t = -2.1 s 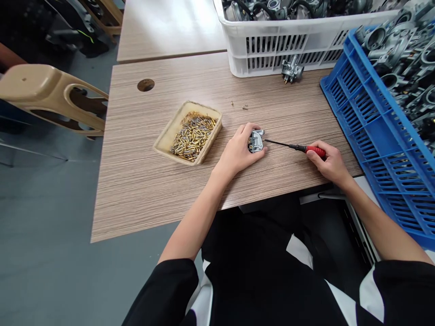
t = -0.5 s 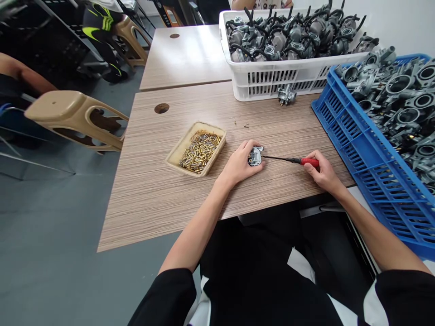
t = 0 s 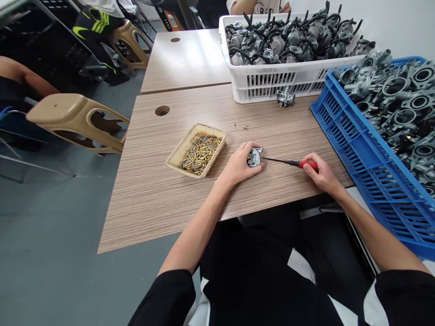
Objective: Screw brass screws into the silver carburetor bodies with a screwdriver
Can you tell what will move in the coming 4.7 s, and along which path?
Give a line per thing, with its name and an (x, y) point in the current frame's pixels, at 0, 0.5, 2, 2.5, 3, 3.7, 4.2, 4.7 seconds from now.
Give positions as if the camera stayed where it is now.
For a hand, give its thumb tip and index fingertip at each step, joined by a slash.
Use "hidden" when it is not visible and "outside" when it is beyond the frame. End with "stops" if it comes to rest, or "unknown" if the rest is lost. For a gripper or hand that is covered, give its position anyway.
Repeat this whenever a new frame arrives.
red-handled screwdriver: (295, 163) (295, 161) (305, 151) (296, 151) stops
silver carburetor body: (254, 158) (254, 157) (253, 149) (256, 146) (276, 157) hidden hidden hidden
left hand: (261, 163)/(261, 150) (261, 163)/(261, 150) (258, 154)/(250, 138) (258, 147)/(252, 136) (256, 150)/(255, 142) (266, 160)/(263, 154) stops
right hand: (302, 164)/(305, 166) (302, 164)/(306, 168) (313, 154)/(316, 159) (263, 166)/(268, 138) (264, 170)/(275, 147) outside outside unknown

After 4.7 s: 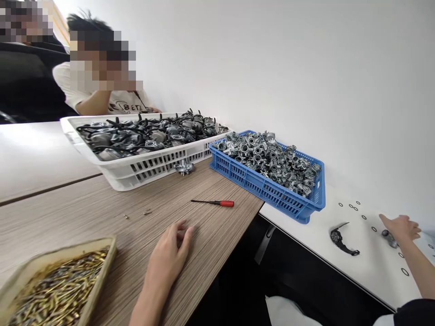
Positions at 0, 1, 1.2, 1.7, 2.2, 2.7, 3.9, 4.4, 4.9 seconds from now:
silver carburetor body: hidden hidden hidden (292, 157) (249, 181) (205, 229) (197, 230) stops
left hand: (193, 227)/(188, 223) (189, 227)/(190, 223) (190, 227)/(190, 222) (189, 226)/(189, 222) (188, 225)/(188, 221) (184, 224)/(184, 219) outside/(21, 303) outside/(16, 323) outside

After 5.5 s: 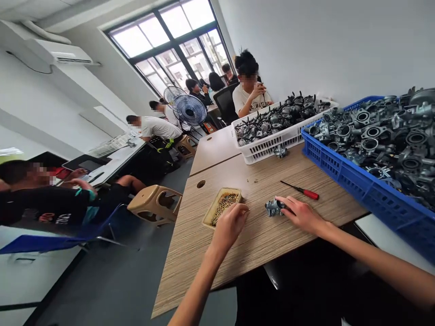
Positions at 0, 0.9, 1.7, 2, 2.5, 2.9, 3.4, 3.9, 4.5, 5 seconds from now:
silver carburetor body: (274, 208) (278, 204) (278, 203) (279, 200) (276, 199) (269, 197) (268, 196) stops
left hand: (246, 211)/(247, 212) (273, 212)/(274, 214) (274, 215)/(277, 214) (275, 210)/(277, 209) (277, 204)/(273, 202) (273, 202)/(264, 192) (270, 200)/(266, 190) (267, 198)/(262, 194) (268, 198)/(263, 190) (268, 198)/(263, 190)
right hand: (283, 210)/(274, 198) (284, 208)/(278, 193) (285, 207)/(279, 194) (286, 206)/(280, 192) (291, 200)/(285, 181) (302, 193)/(299, 186) (303, 199)/(310, 202) (304, 201)/(302, 200) stops

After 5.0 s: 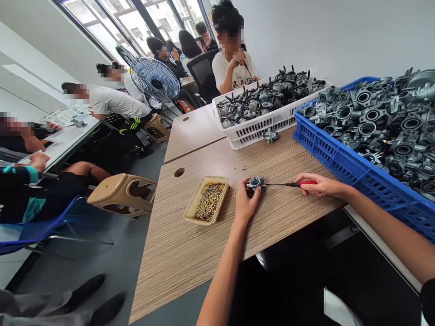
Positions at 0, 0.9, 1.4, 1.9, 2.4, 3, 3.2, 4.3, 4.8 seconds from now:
red-handled screwdriver: (294, 185) (294, 184) (293, 184) (293, 189) (291, 183) (288, 182) (288, 182) hidden (287, 175)
silver carburetor body: (256, 185) (256, 185) (256, 185) (253, 192) stops
left hand: (259, 186)/(253, 179) (258, 187)/(253, 180) (261, 187)/(255, 180) (261, 193)/(256, 188) stops

